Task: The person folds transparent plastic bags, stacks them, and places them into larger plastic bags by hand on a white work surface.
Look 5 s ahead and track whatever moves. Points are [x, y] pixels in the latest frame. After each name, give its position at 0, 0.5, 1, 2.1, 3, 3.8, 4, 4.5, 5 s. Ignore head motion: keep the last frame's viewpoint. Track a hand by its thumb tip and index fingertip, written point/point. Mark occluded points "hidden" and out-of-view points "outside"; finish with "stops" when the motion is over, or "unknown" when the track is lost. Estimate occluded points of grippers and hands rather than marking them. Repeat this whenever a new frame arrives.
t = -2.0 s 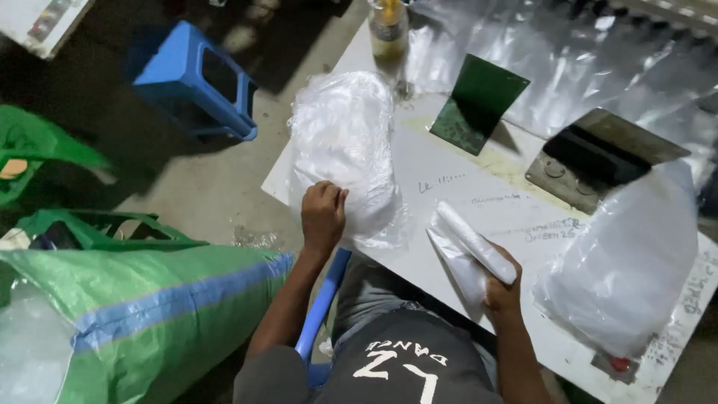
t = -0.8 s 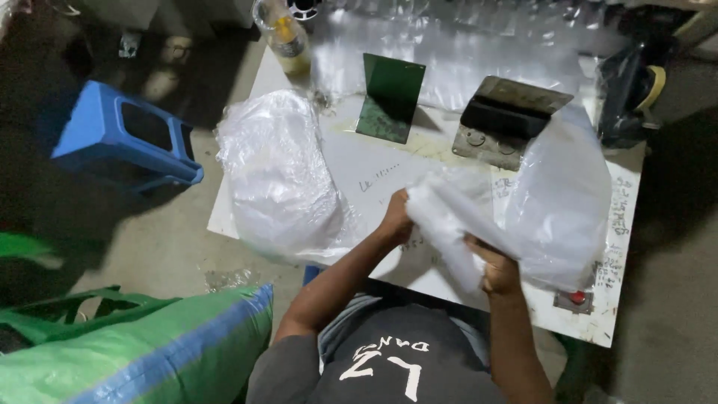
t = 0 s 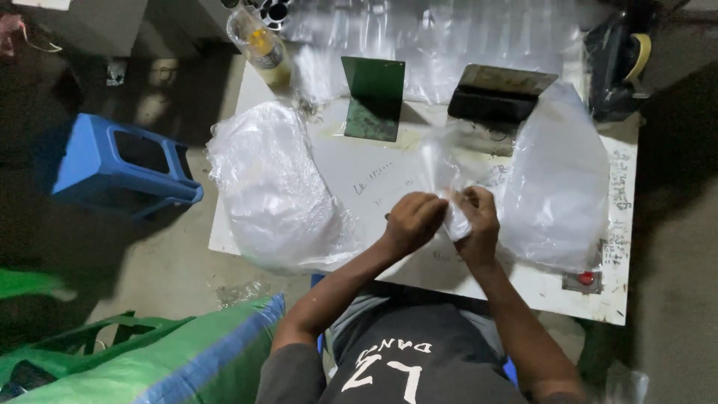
folded stack of clear plastic bags: [447, 191] [396, 197] [405, 173] [403, 176] [395, 175] [395, 175] [395, 175] [395, 175] [401, 197]
stack of clear plastic bags: [555, 185] [555, 185] [555, 185] [555, 185] [533, 222] [439, 326] [425, 293] [406, 189] [411, 181]
clear plastic wrapper bag: [451, 171] [378, 194] [396, 178] [418, 168] [417, 177] stops
left hand: [441, 203]/[443, 201] [426, 220]/[426, 223] [445, 242]/[447, 233] [391, 172]/[385, 149] [479, 251]/[482, 229] [435, 292]/[449, 289] [376, 251]/[426, 273] [374, 196]/[366, 184] [393, 180]/[386, 154]
right hand: [451, 207]/[456, 191] [427, 219]/[430, 211] [439, 175]/[437, 158] [459, 184]/[467, 156] [516, 277]/[525, 265] [435, 298]/[415, 300] [445, 312]/[439, 284] [421, 214]/[423, 194] [357, 191]/[361, 160]

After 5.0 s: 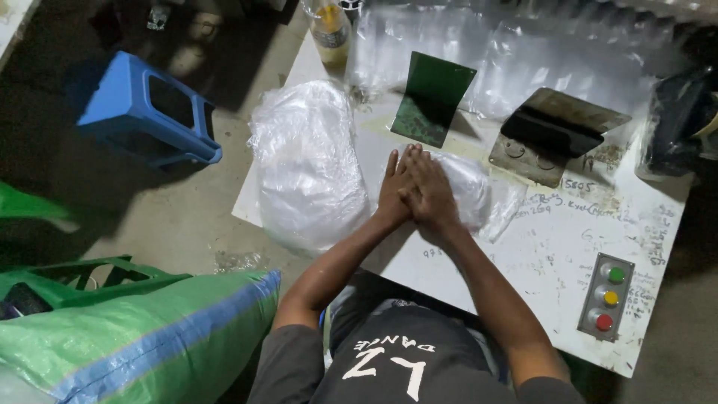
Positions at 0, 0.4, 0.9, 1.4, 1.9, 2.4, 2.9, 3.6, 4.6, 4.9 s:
folded stack of clear plastic bags: [440, 202] [441, 220] [441, 240] [453, 262] [621, 274] [527, 242] [485, 223] [474, 196] [469, 174] [463, 204]
stack of clear plastic bags: [451, 189] [447, 191] [445, 202] [462, 237] [625, 275] [531, 241] [485, 224] [471, 196] [467, 174] [461, 205]
clear plastic wrapper bag: hidden hidden hidden hidden [495, 230] [465, 212] [469, 233] [474, 202] [470, 180] [467, 210]
left hand: [430, 184]/[428, 156] [429, 174]/[406, 145] [423, 206]/[412, 186] [324, 193]/[322, 199] [449, 193]/[479, 209] [446, 200]/[444, 201] [444, 213]/[441, 208] [500, 224]/[500, 221] [484, 240]/[484, 242] [494, 274]/[497, 270]
right hand: [397, 188]/[407, 158] [471, 183]/[492, 179] [449, 229]/[450, 220] [455, 262]/[464, 237] [621, 292]/[638, 289] [544, 263]/[562, 244] [496, 244]/[492, 230] [493, 226]/[497, 222] [489, 200]/[482, 202] [507, 208]/[503, 204]

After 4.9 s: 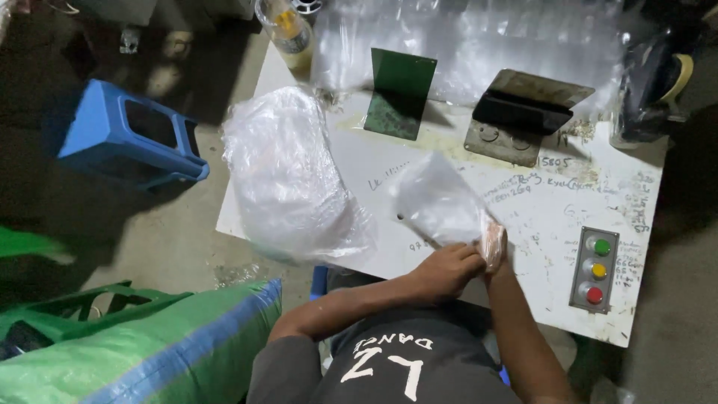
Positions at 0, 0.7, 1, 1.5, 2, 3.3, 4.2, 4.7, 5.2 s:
folded stack of clear plastic bags: [441, 202] [449, 216] [443, 247] [441, 276] [435, 258] [491, 237] [582, 359] hidden hidden
stack of clear plastic bags: [441, 202] [449, 216] [443, 247] [441, 276] [435, 258] [491, 237] [582, 359] hidden hidden
clear plastic wrapper bag: [447, 208] [465, 211] [445, 236] [441, 276] [435, 258] [491, 237] [582, 359] hidden hidden
left hand: [478, 268]/[481, 264] [438, 224]/[437, 196] [434, 227]/[431, 208] [439, 239]/[433, 227] [433, 232]/[425, 234] [482, 240]/[482, 239] [468, 236]/[469, 233] [472, 235]/[469, 233] [404, 170]/[404, 166]
right hand: [486, 200]/[482, 197] [430, 209]/[448, 178] [436, 244]/[435, 230] [458, 236]/[464, 228] [564, 172]/[559, 170] [480, 249]/[484, 207] [560, 372]/[567, 371] [683, 265]/[671, 265] [464, 194]/[469, 203]

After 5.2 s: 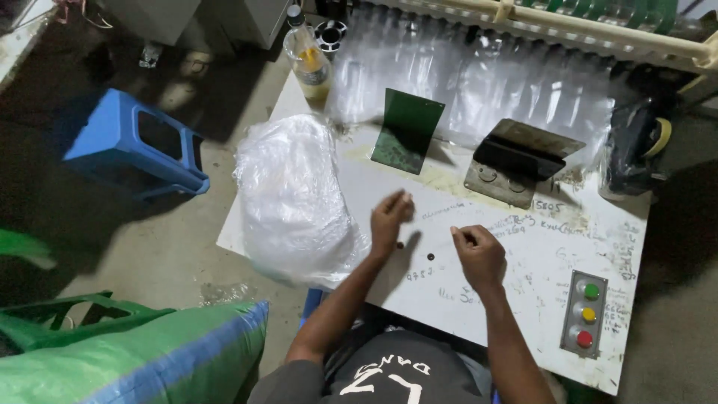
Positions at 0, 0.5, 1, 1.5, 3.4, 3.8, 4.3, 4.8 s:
stack of clear plastic bags: [395, 76] [395, 76] [398, 66] [366, 45] [444, 238] [438, 234] [440, 246] [422, 259]
stack of clear plastic bags: [538, 99] [538, 99] [533, 105] [596, 126] [564, 247] stops
left hand: [405, 198]/[405, 194] [323, 99]/[336, 122] [365, 58]/[363, 86] [364, 77]/[354, 71] [416, 253]/[410, 254] [415, 205]/[399, 192] [431, 247]/[423, 237] [288, 233]/[284, 237]
right hand: [460, 226]/[463, 234] [597, 158]/[597, 172] [551, 127]/[573, 133] [602, 175]/[624, 188] [473, 279]/[487, 267] [439, 265]/[445, 237] [438, 278]/[439, 260] [435, 272]/[437, 262]

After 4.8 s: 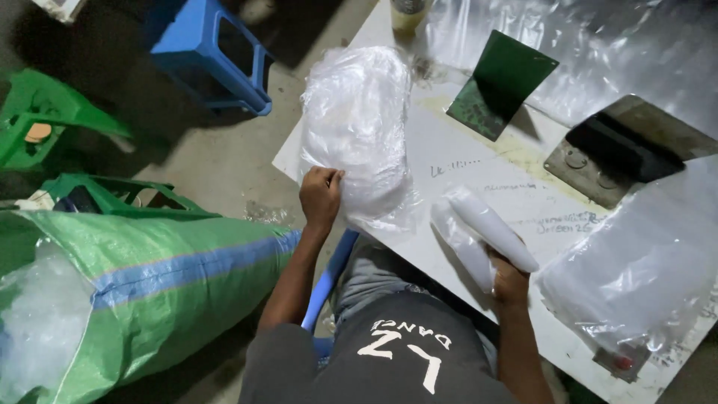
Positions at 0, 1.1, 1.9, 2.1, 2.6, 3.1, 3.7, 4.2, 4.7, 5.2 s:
stack of clear plastic bags: [477, 233] [549, 257] [532, 243] [530, 246] [512, 231] [472, 196] [496, 197] [490, 181] [477, 181] [477, 181]
stack of clear plastic bags: [639, 264] [639, 264] [639, 264] [639, 264] [639, 264] [639, 264] [639, 264] [639, 264] [612, 252] [483, 330]
clear plastic wrapper bag: hidden [502, 230] [528, 231] [546, 229] [516, 229] [481, 207] [531, 196] [537, 193] [517, 193] [517, 193]
left hand: [345, 175]/[340, 177] [440, 190]/[449, 202] [473, 226]/[470, 227] [478, 213]/[506, 198] [522, 271]/[523, 270] [479, 219]/[492, 205] [483, 200]/[492, 168] [480, 187]/[474, 151] [540, 257]/[526, 173] [463, 304]/[462, 309]
right hand: [486, 250]/[490, 241] [551, 285]/[549, 255] [558, 259]/[544, 231] [538, 272]/[534, 238] [528, 245]/[527, 236] [512, 201]/[483, 189] [474, 180]/[487, 150] [683, 244]/[698, 236] [626, 263]/[622, 255] [527, 350]/[535, 291]

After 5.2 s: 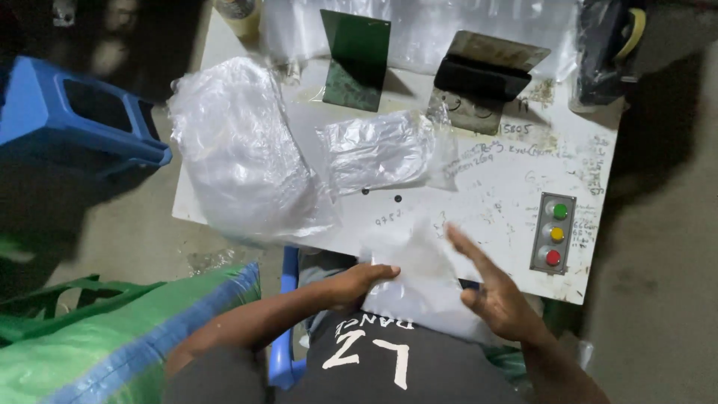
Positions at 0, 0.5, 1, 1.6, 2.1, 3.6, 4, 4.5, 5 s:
stack of clear plastic bags: [376, 154] [376, 154] [376, 154] hidden hidden [534, 254] [479, 240] [416, 211] [444, 210]
stack of clear plastic bags: [424, 286] [404, 304] [397, 181] [372, 157] [380, 163] [551, 232] [489, 221] [430, 197] [446, 203]
clear plastic wrapper bag: hidden hidden hidden hidden hidden [444, 216] [405, 199] [415, 200] [443, 208]
left hand: [400, 269]/[406, 273] [405, 272]/[423, 267] [363, 211]/[353, 152] [383, 163]/[374, 133] [369, 161]/[336, 135] [384, 171]/[419, 189] [368, 187]/[371, 187] [386, 198]/[381, 195] [398, 201]/[411, 191]
right hand: [458, 290]/[453, 233] [417, 302]/[394, 276] [425, 207]/[415, 179] [336, 163]/[329, 142] [413, 151]/[423, 142] [517, 253]/[543, 231] [487, 237]/[497, 211] [429, 223]/[418, 211] [423, 222]/[432, 201]

